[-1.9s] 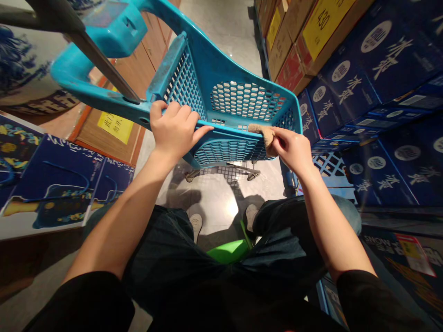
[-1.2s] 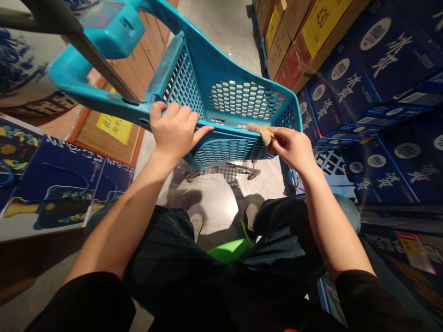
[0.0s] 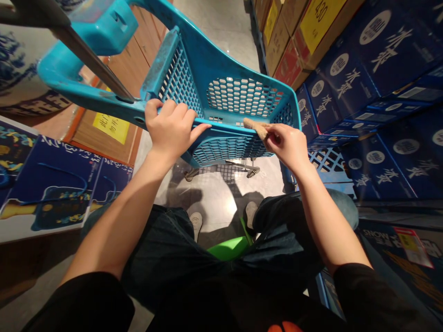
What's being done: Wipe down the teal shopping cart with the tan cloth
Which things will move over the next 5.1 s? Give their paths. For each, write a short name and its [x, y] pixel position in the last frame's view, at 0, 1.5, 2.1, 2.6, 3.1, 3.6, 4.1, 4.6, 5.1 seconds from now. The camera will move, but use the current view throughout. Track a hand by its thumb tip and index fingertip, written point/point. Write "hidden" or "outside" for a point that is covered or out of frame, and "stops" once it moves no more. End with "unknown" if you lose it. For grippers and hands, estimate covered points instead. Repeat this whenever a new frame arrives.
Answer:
tan cloth: [259, 129] [265, 130] [272, 133] [274, 135] [257, 132] [245, 127] [264, 129] [269, 129] [245, 123]
left hand: [207, 127]/[200, 124] [210, 126]/[200, 127] [207, 126]/[204, 118] [208, 128]/[202, 121] [207, 125]/[200, 123] [213, 130]/[205, 122] [191, 126]/[201, 117] [118, 129]/[90, 77] [125, 101]/[131, 95]
right hand: [265, 135]/[261, 133] [269, 135]/[264, 134] [274, 136]/[269, 130] [278, 136]/[271, 132] [264, 140]/[253, 127] [251, 135]/[244, 123] [268, 131]/[259, 124] [274, 127]/[267, 129] [251, 135]/[242, 121]

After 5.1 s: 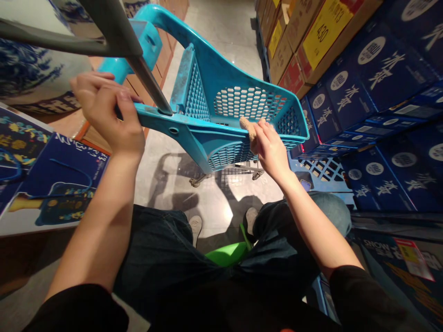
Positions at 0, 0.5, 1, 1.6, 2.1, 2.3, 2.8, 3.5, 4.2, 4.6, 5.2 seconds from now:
tan cloth: [251, 130] [272, 134] [269, 132] [259, 130] [260, 130] [254, 128] [253, 132] [233, 130] [231, 128] [239, 131] [234, 129]
left hand: [146, 105]/[149, 99] [102, 103]/[122, 86] [121, 93]/[130, 91] [120, 100]/[120, 106] [112, 101]/[122, 107] [152, 112]/[154, 106] [206, 128]/[205, 131] [214, 127]/[208, 131] [220, 125]/[212, 131] [220, 122]/[218, 128] [226, 123]/[221, 126]
right hand: [256, 141]/[248, 128] [274, 136]/[265, 128] [274, 134]/[265, 126] [266, 134]/[258, 124] [267, 134]/[257, 127] [260, 136]/[250, 124] [260, 137]/[250, 130] [243, 139]/[231, 128] [243, 137]/[231, 129] [245, 132]/[237, 129] [239, 136]/[229, 127]

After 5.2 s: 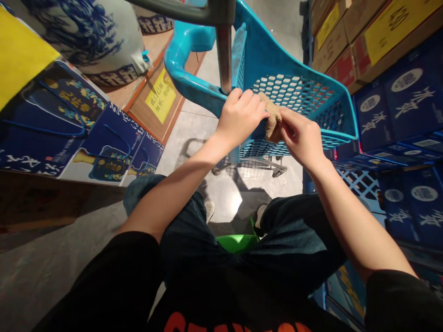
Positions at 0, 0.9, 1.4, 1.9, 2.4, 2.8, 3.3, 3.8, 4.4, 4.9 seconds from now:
tan cloth: [272, 118] [280, 121] [286, 123] [290, 125] [285, 123] [276, 119] [273, 119] [296, 127] [278, 119] [254, 108]
left hand: [266, 111]/[258, 113] [264, 114]/[258, 113] [263, 113]/[257, 112] [264, 113]/[256, 115] [264, 114]/[257, 115] [263, 115]/[257, 115] [264, 115]/[259, 113] [225, 97]/[232, 90] [224, 109]/[231, 100] [223, 105]/[219, 98]
right hand: [276, 126]/[267, 115] [284, 122]/[275, 123] [290, 124]/[281, 126] [292, 125]/[289, 127] [289, 125]/[282, 124] [286, 126]/[277, 124] [281, 124]/[272, 123] [299, 126]/[296, 129] [289, 128]/[285, 127] [265, 120]/[254, 115]

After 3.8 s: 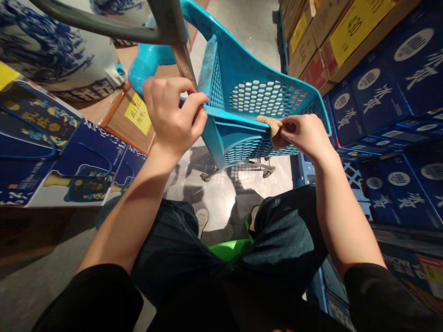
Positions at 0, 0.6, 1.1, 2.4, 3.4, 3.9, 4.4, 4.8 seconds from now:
teal shopping cart: [230, 95] [228, 95] [227, 96] [234, 97] [236, 92] [238, 93] stops
tan cloth: [275, 130] [258, 124] [232, 116] [247, 116] [239, 106] [255, 107] [261, 104] [265, 105]
left hand: [200, 109]/[207, 101] [201, 119]/[207, 111] [200, 116]/[195, 109] [221, 124]/[228, 120] [227, 132]/[235, 131] [230, 137]/[238, 137] [236, 140]/[242, 138] [236, 139]/[241, 138]
right hand: [278, 129]/[275, 132] [268, 132]/[265, 131] [244, 127]/[233, 122] [252, 128]/[247, 121] [245, 130]/[239, 113] [258, 126]/[253, 119] [255, 127]/[253, 124] [259, 125]/[258, 121]

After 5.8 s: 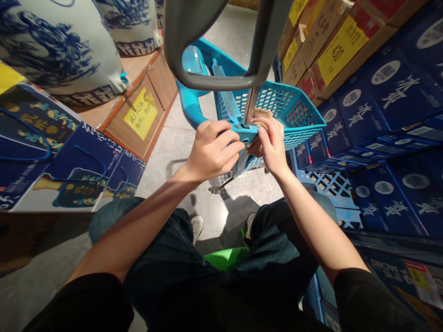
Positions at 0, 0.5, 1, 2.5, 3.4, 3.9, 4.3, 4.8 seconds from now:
teal shopping cart: [242, 106] [239, 105] [239, 106] [249, 109] [252, 104] stops
tan cloth: [261, 119] [258, 120] [266, 119] [279, 127] [280, 129] [276, 131] [280, 128] [281, 129]
left hand: [236, 147]/[240, 147] [233, 148]/[240, 147] [227, 147]/[239, 147] [240, 152]/[248, 132] [238, 148]/[249, 129] [239, 148]/[249, 130] [237, 147]/[242, 131] [239, 147]/[246, 130]
right hand: [257, 128]/[250, 124] [254, 143]/[243, 125] [266, 138]/[257, 124] [271, 151]/[264, 137] [277, 150]/[266, 137] [274, 152]/[261, 138] [276, 148]/[262, 135] [278, 146]/[264, 139]

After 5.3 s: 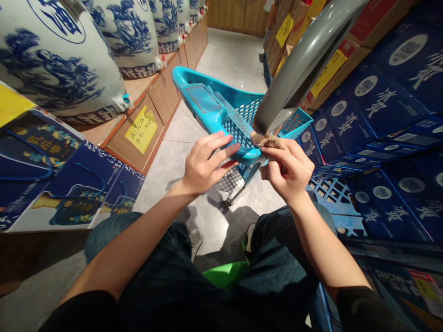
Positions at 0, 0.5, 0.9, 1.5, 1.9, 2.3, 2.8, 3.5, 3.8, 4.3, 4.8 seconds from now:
tan cloth: [269, 143] [267, 145] [271, 143] [253, 149] [262, 146] [266, 145] [262, 149] [271, 147] [267, 150] [273, 148] [274, 151]
left hand: [233, 161]/[238, 146] [233, 163]/[239, 146] [232, 162]/[239, 146] [230, 161]/[235, 146] [233, 163]/[241, 147] [232, 162]/[240, 147] [222, 152]/[217, 122] [226, 150]/[226, 125] [234, 154]/[231, 127] [231, 156]/[229, 130] [241, 158]/[239, 134]
right hand: [267, 161]/[254, 151] [267, 162]/[251, 153] [267, 160]/[255, 152] [256, 170]/[244, 162] [260, 165]/[249, 157] [262, 163]/[252, 155] [264, 168]/[251, 162] [271, 169]/[259, 162] [266, 171]/[259, 164] [271, 167]/[263, 161] [260, 174]/[256, 160]

